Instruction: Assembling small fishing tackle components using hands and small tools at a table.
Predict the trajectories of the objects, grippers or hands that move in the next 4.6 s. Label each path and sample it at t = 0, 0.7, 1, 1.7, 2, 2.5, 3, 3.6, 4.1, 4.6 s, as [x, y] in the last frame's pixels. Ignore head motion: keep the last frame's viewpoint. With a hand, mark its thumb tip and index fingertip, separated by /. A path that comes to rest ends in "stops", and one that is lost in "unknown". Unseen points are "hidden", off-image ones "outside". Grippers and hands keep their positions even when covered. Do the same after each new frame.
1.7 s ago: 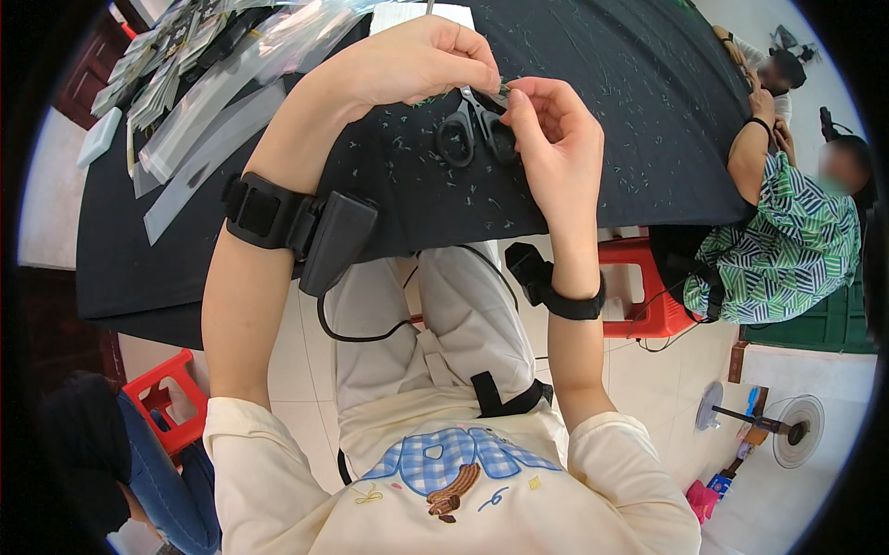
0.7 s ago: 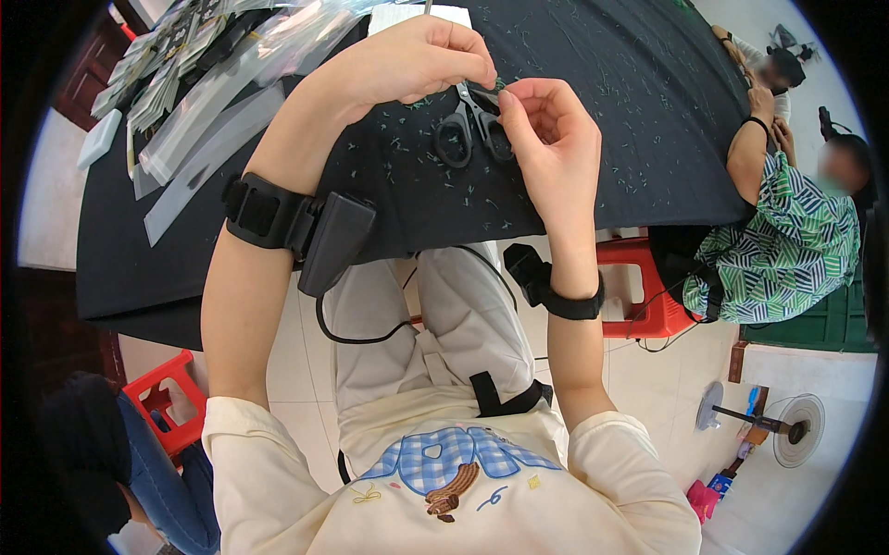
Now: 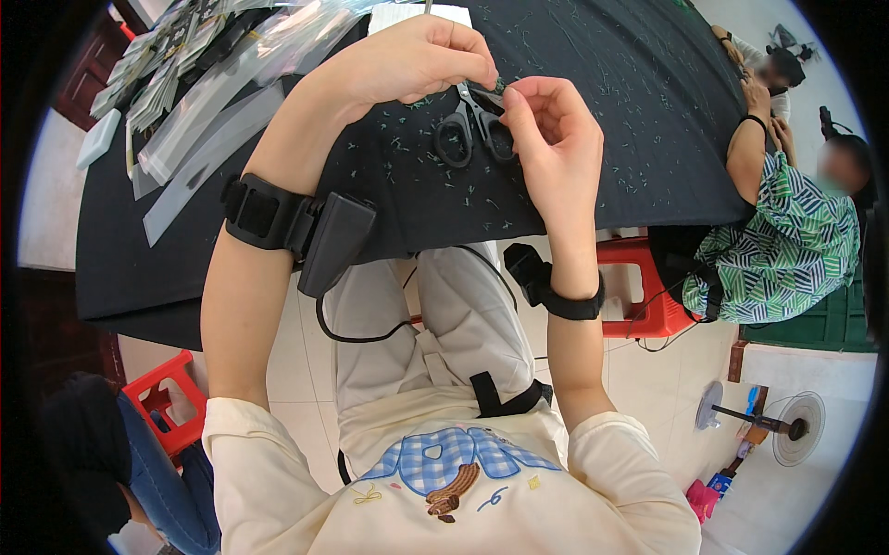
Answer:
left hand: [491, 74]/[484, 87] [492, 80]/[485, 92] [493, 85]/[485, 95] [492, 78]/[485, 88] [495, 84]/[487, 90] [496, 92]/[487, 99] [496, 92]/[487, 100] [496, 89]/[488, 98] [490, 73]/[482, 86] [489, 76]/[483, 89]
right hand: [507, 97]/[511, 97] [505, 96]/[503, 97] [508, 96]/[506, 94] [509, 92]/[511, 89] [506, 95]/[507, 91] [503, 99]/[506, 94] [501, 103]/[507, 101] [509, 100]/[515, 95] [499, 99]/[507, 77] [506, 95]/[507, 91]

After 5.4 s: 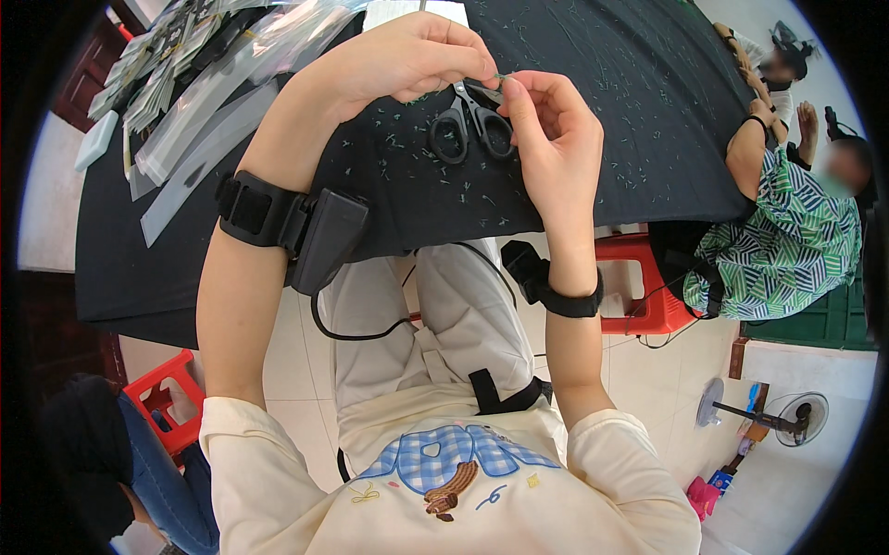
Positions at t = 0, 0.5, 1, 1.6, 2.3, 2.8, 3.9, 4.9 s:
small fishing rig with green line: [500, 78] [498, 79] [495, 80] [495, 85] [493, 88] stops
left hand: [487, 68]/[484, 83] [489, 72]/[481, 85] [485, 77]/[479, 87] [488, 80]/[478, 89] [489, 86]/[481, 91] [487, 91]/[479, 96] [483, 81]/[473, 88] [480, 78]/[471, 87]
right hand: [509, 87]/[507, 87] [509, 88]/[507, 85] [500, 92]/[509, 87] [500, 95]/[506, 91] [501, 96]/[503, 93] [496, 100]/[498, 97] [503, 96]/[508, 92] [494, 95]/[502, 97]

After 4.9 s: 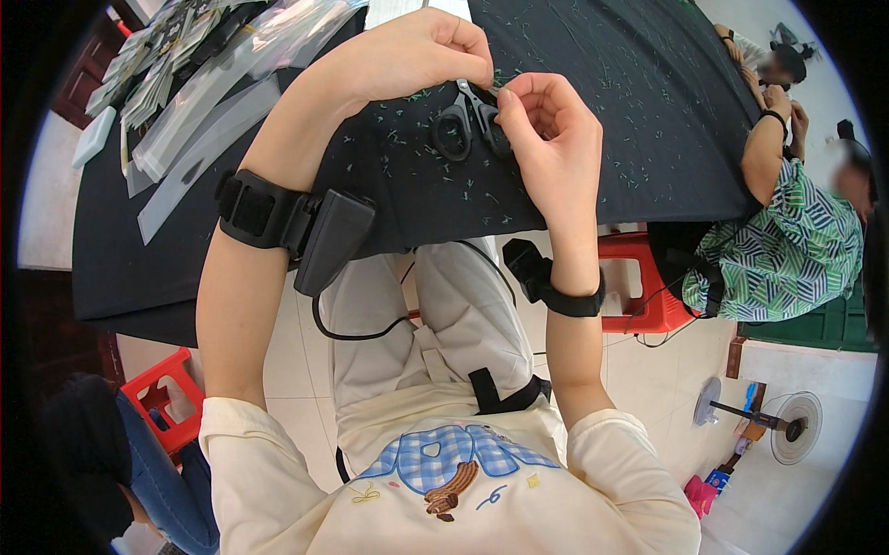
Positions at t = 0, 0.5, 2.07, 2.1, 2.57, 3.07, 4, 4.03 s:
small fishing rig with green line: [495, 89] [494, 79] [455, 118] [455, 118] [448, 126] stops
left hand: [488, 76]/[478, 85] [487, 65]/[481, 76] [441, 127]/[438, 134] [441, 130]/[436, 137] [432, 134]/[428, 141] [436, 142]/[430, 149] stops
right hand: [502, 94]/[509, 95] [503, 92]/[507, 93] [469, 122]/[473, 117] [470, 121]/[474, 115] [462, 134]/[469, 126] [462, 136]/[465, 128] [466, 146]/[475, 137] [470, 144]/[479, 135]

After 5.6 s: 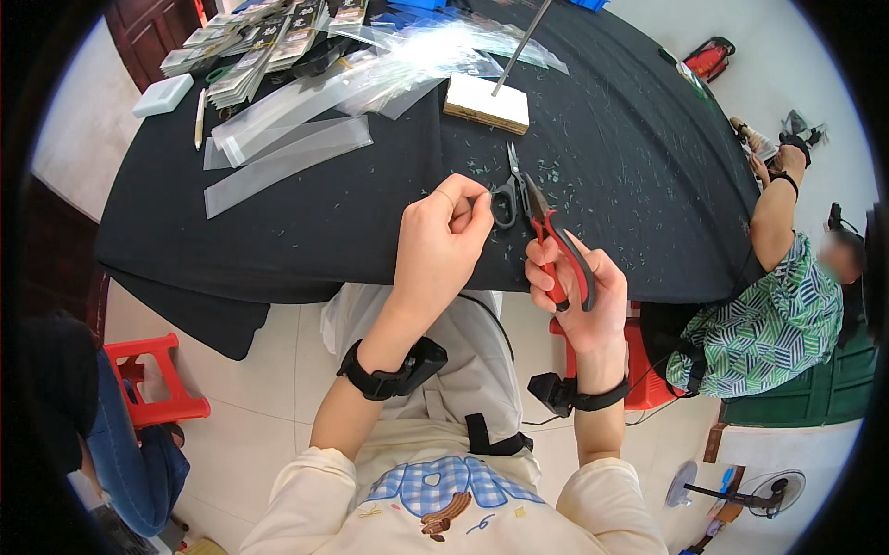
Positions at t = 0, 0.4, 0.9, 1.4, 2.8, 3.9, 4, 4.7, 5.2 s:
black-handled scissors: [513, 187] [513, 187] [513, 187] [513, 187] [513, 187] [513, 187] [513, 187] [521, 193] [549, 193]
red and black pliers: [553, 243] [541, 249] [533, 251] [530, 250] [524, 250] [585, 180] [594, 189] stops
right hand: [583, 257]/[551, 253] [562, 265]/[530, 261] [551, 264]/[519, 268] [549, 248]/[518, 271] [537, 255]/[512, 273] [577, 193]/[592, 189] [553, 194]/[569, 187] [529, 214]/[550, 191] [547, 214]/[574, 179]

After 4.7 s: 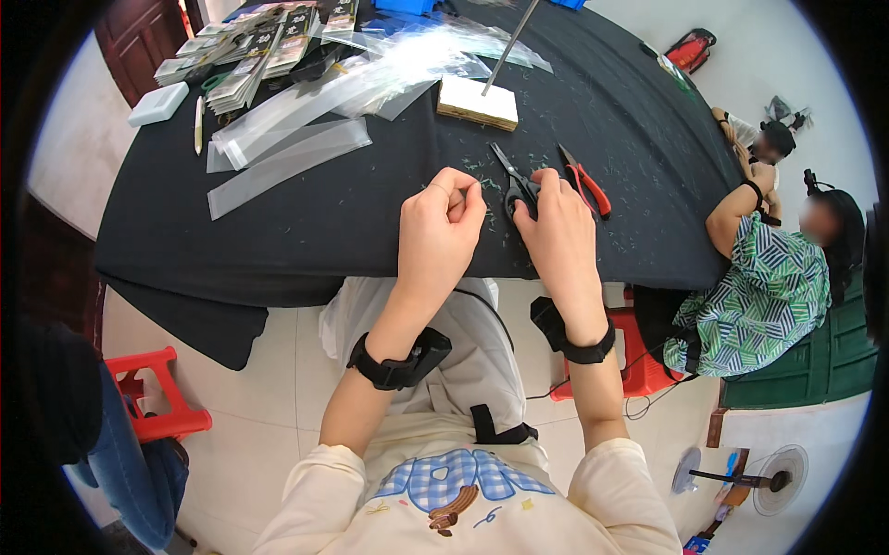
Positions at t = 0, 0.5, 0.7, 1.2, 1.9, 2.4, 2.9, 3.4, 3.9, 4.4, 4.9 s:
black-handled scissors: [515, 183] [542, 183] [541, 183] [526, 191] [515, 198] [511, 194] [515, 201] [512, 202] [526, 204] [576, 196] [521, 211]
right hand: [522, 205]/[541, 183] [539, 205]/[563, 171] [527, 210]/[563, 166] [516, 221]/[557, 167] [517, 216]/[523, 167] [509, 202]/[502, 159] [540, 221]/[544, 184] [521, 239]/[545, 183] [539, 234]/[556, 187] [565, 218]/[594, 177] [502, 240]/[535, 179]

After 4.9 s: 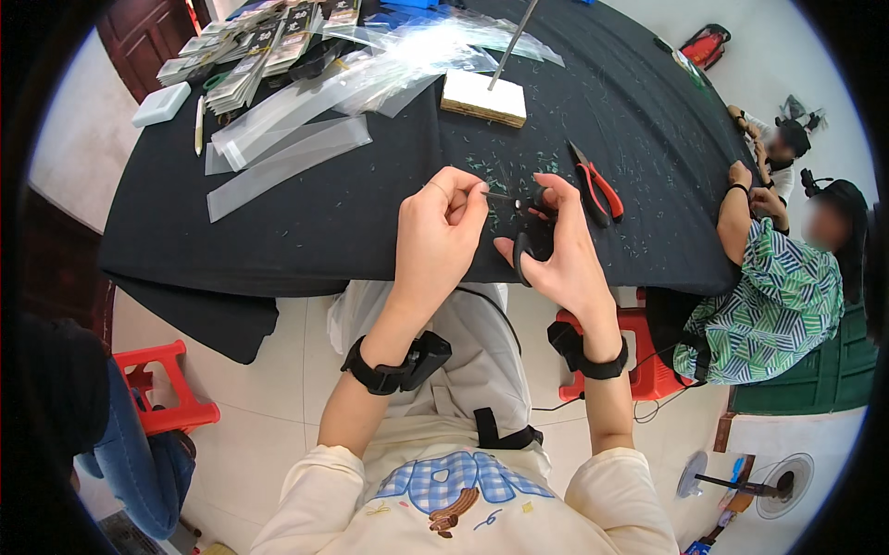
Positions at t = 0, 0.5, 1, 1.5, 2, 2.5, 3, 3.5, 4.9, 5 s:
black-handled scissors: [525, 214] [515, 205] [510, 204] [508, 203] [509, 205] [509, 205] [511, 206] [510, 202] [519, 208] [518, 208]
right hand: [506, 244]/[542, 180] [501, 235]/[533, 172] [500, 236]/[525, 174] [500, 236]/[523, 173] [500, 234]/[524, 172] [500, 232]/[524, 174] [502, 229]/[529, 174] stops

